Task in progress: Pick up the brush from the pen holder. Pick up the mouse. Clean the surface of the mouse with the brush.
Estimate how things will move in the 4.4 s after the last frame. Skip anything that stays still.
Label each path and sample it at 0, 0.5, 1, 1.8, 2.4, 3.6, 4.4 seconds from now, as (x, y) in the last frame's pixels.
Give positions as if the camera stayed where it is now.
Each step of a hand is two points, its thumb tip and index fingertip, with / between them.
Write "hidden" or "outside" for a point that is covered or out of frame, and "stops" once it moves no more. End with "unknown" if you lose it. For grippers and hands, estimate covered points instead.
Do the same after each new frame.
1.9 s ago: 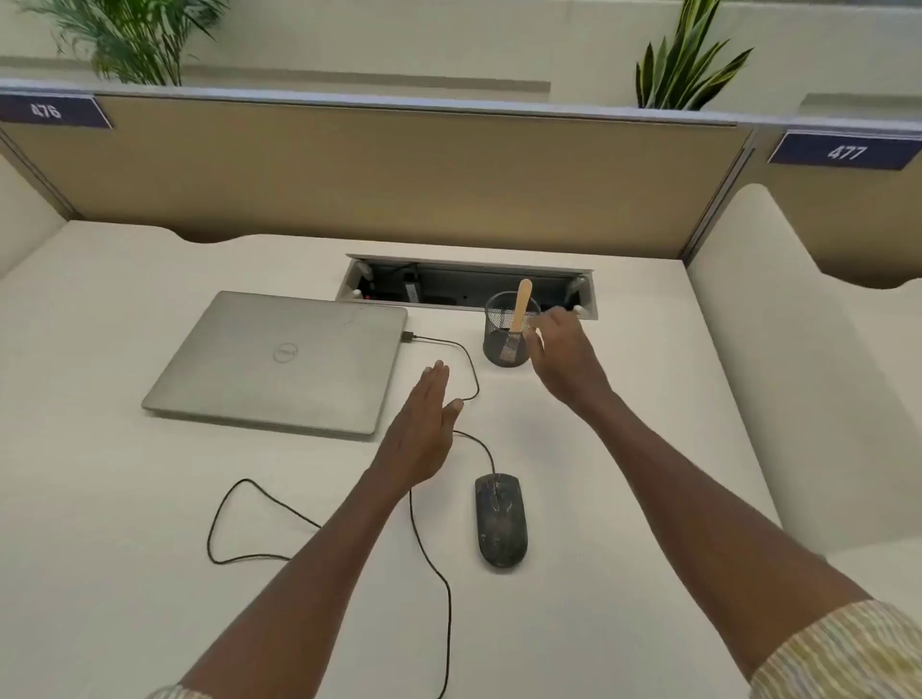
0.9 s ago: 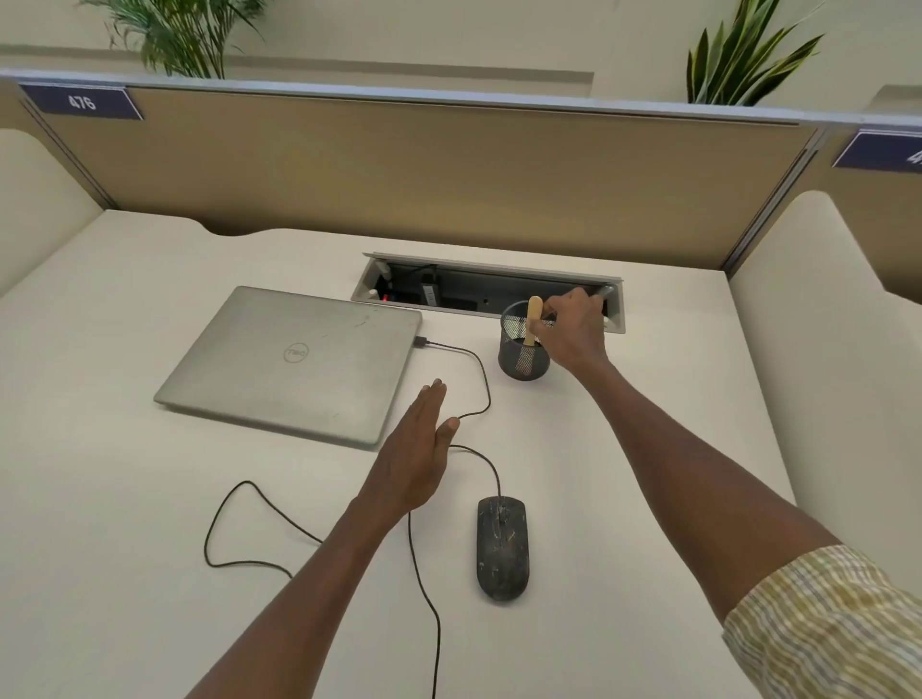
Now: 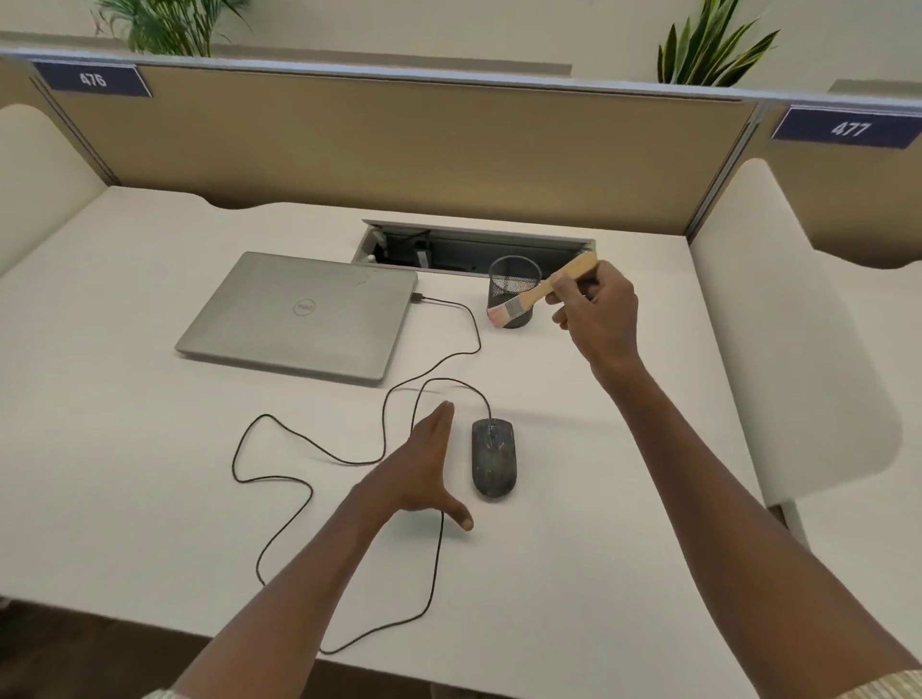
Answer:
small wooden-handled brush: (543, 288) (552, 332) (565, 357) (572, 363) (574, 362) (536, 480) outside
dark wired computer mouse: (493, 458) (493, 458) (493, 458) (495, 456) (479, 437) (337, 577) outside
left hand: (478, 523)/(446, 401) (501, 523)/(460, 412) (505, 514)/(464, 404) (506, 505)/(477, 418) (491, 485)/(463, 404) (372, 682)/(311, 517) outside
right hand: (561, 273)/(566, 284) (574, 321)/(570, 327) (587, 345)/(583, 351) (593, 353)/(590, 360) (593, 353)/(591, 360) (565, 475)/(560, 473) outside

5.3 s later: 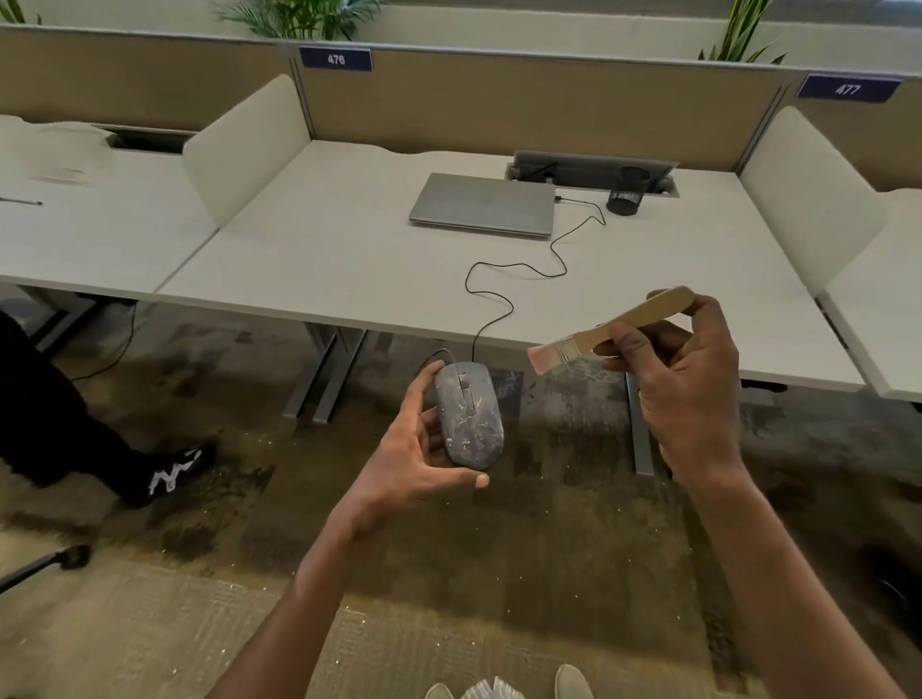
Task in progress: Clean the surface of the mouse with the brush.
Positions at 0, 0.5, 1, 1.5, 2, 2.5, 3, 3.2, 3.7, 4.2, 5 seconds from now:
small wooden-handled brush: (611, 329) (641, 349) (652, 357) (639, 358) (635, 349) (627, 337) (602, 335) (602, 331) (597, 336) (603, 336) (628, 343)
dark wired computer mouse: (468, 415) (550, 431) (572, 441) (566, 438) (559, 438) (557, 434) (560, 440) stops
left hand: (489, 487)/(450, 364) (558, 498)/(536, 383) (582, 506)/(553, 393) (581, 502)/(544, 392) (564, 502)/(533, 392) (560, 498)/(535, 388) (559, 506)/(541, 393) (557, 504)/(537, 391) (560, 501)/(535, 387) (563, 507)/(541, 392) (575, 507)/(538, 389)
right hand: (618, 326)/(646, 301) (647, 344)/(676, 309) (657, 353)/(691, 300) (643, 353)/(675, 295) (639, 346)/(668, 297) (630, 334)/(657, 279) (603, 332)/(619, 266) (603, 327)/(625, 259) (597, 331)/(621, 255) (604, 333)/(628, 255) (630, 341)/(656, 268)

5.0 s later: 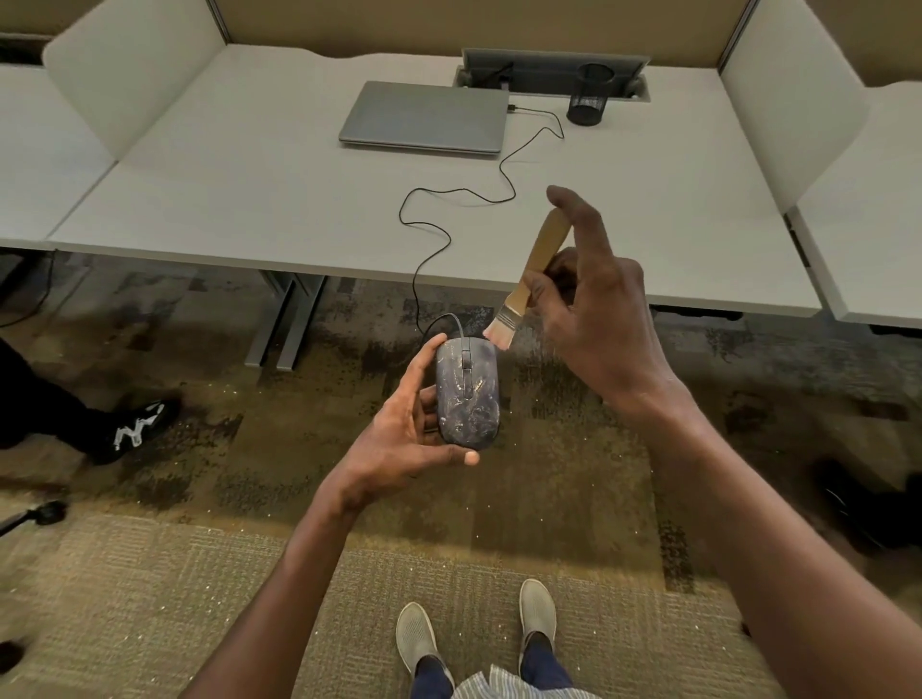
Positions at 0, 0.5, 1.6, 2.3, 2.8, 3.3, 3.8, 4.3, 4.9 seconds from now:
small wooden-handled brush: (527, 280) (526, 290) (533, 296) (546, 288) (523, 303) (519, 298) (531, 301) (546, 302) (524, 343)
dark wired computer mouse: (467, 392) (473, 397) (472, 381) (464, 374) (472, 370) (473, 371) (470, 366) (463, 364) (461, 357)
left hand: (476, 463)/(444, 336) (478, 467)/(451, 339) (481, 452)/(451, 330) (477, 444)/(444, 326) (482, 439)/(449, 321) (483, 442)/(446, 323) (484, 437)/(443, 325) (493, 434)/(436, 323) (487, 422)/(433, 317)
right hand: (530, 277)/(557, 185) (529, 290)/(550, 202) (538, 286)/(571, 209) (554, 279)/(591, 224) (524, 295)/(555, 220) (519, 291)/(555, 215) (533, 293)/(574, 220) (547, 298)/(592, 225) (528, 340)/(546, 261)

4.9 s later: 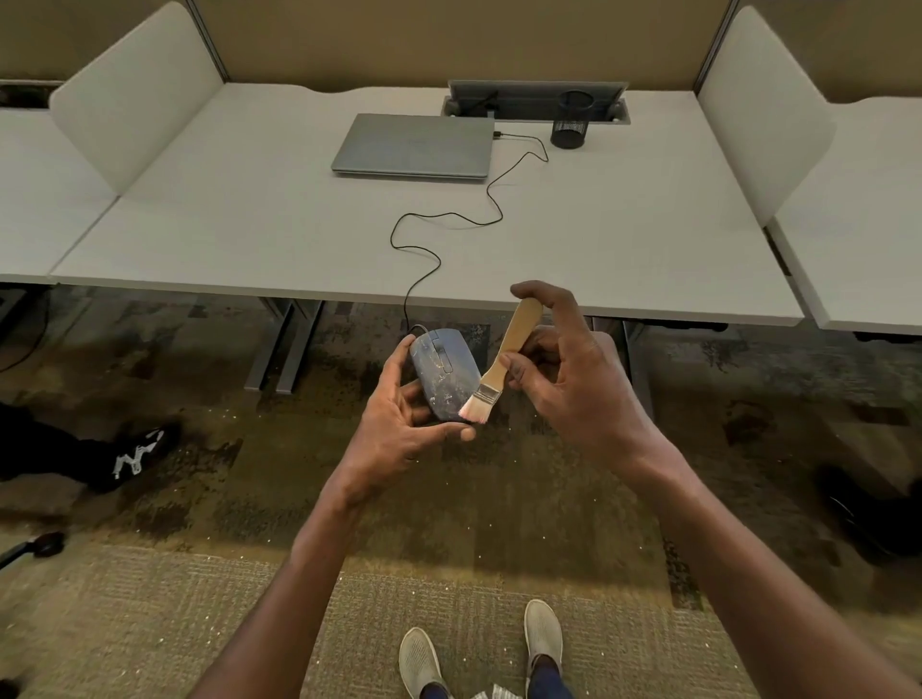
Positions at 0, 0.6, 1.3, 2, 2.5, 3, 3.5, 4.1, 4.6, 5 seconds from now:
small wooden-handled brush: (503, 362) (522, 328) (476, 377) (507, 355) (508, 364) (509, 353) (496, 335) (484, 317) (499, 320) (518, 324)
dark wired computer mouse: (447, 376) (441, 374) (438, 396) (443, 401) (442, 396) (446, 399) (457, 410) (464, 417) (463, 416) (456, 406)
left hand: (472, 439)/(419, 338) (462, 442)/(414, 340) (455, 457)/(411, 360) (464, 461)/(417, 362) (461, 458)/(417, 359) (459, 463)/(422, 359) (461, 474)/(438, 368) (464, 481)/(446, 366) (465, 478)/(448, 366) (461, 472)/(439, 364)
right hand: (507, 358)/(520, 283) (525, 328)/(552, 268) (482, 374)/(485, 321) (512, 349)/(533, 308) (517, 358)/(532, 323) (519, 347)/(537, 311) (504, 331)/(509, 281) (491, 311)/(495, 261) (505, 314)/(512, 259) (521, 317)/(538, 254)

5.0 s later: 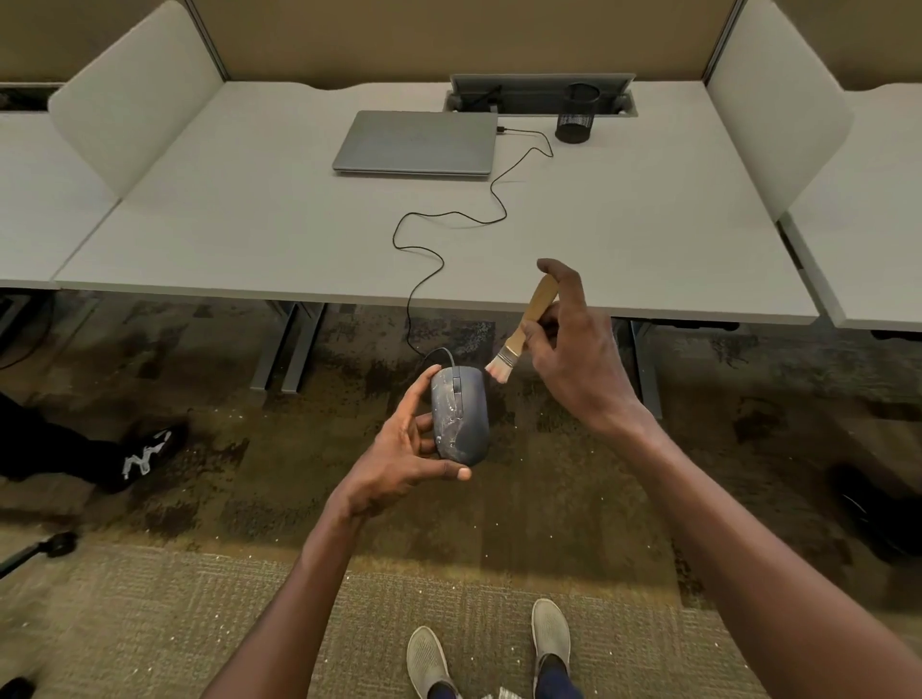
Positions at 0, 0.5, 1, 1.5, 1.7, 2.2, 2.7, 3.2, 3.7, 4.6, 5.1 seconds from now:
small wooden-handled brush: (523, 330) (506, 360) (483, 368) (506, 398) (508, 378) (533, 334) (498, 347) (488, 360) (506, 350) (518, 336) (425, 359)
dark wired computer mouse: (460, 414) (441, 396) (447, 393) (437, 380) (441, 385) (457, 404) (475, 417) (473, 414) (477, 396) (454, 392) (458, 402)
left hand: (466, 481)/(442, 370) (456, 456)/(417, 358) (466, 452)/(421, 356) (455, 440)/(411, 348) (454, 449)/(415, 350) (464, 470)/(437, 362) (479, 485)/(460, 373) (469, 478)/(453, 390) (484, 454)/(449, 388) (455, 437)/(418, 388) (463, 437)/(427, 387)
right hand: (525, 323)/(543, 258) (522, 355)/(519, 318) (503, 366)/(490, 337) (524, 391)/(513, 368) (530, 376)/(521, 346) (536, 334)/(559, 298) (515, 341)/(520, 332) (503, 354)/(505, 343) (523, 347)/(526, 339) (534, 328)/(542, 318) (420, 353)/(398, 274)

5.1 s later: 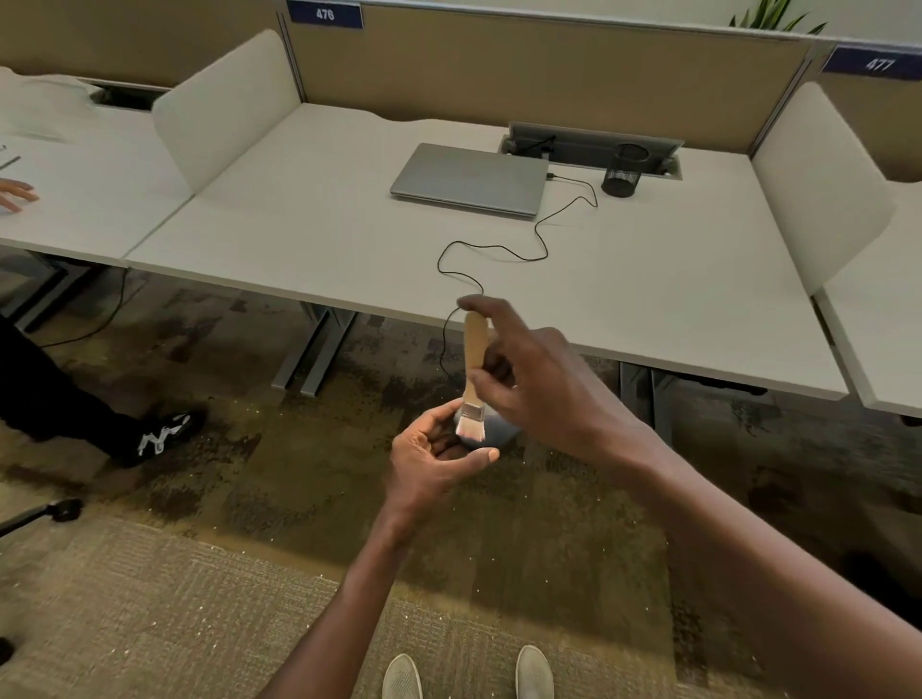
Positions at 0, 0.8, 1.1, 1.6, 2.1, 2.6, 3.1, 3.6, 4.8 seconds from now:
small wooden-handled brush: (474, 376) (433, 378) (447, 347) (454, 350) (466, 344) (484, 343) (499, 343) (476, 344) (495, 330)
dark wired computer mouse: (490, 424) (481, 429) (490, 423) (487, 420) (485, 414) (481, 415) (479, 416) (484, 422) (468, 413)
left hand: (491, 457)/(461, 405) (483, 456)/(463, 423) (484, 461)/(460, 410) (478, 462)/(455, 410) (478, 454)/(450, 404) (471, 459)/(445, 409) (469, 463)/(444, 410) (477, 467)/(449, 415) (456, 460)/(432, 410)
right hand: (470, 371)/(462, 296) (429, 365)/(402, 305) (446, 336)/(425, 274) (452, 341)/(438, 274) (466, 340)/(457, 276) (483, 339)/(474, 279) (499, 340)/(496, 282) (472, 330)/(468, 263) (497, 327)/(506, 265)

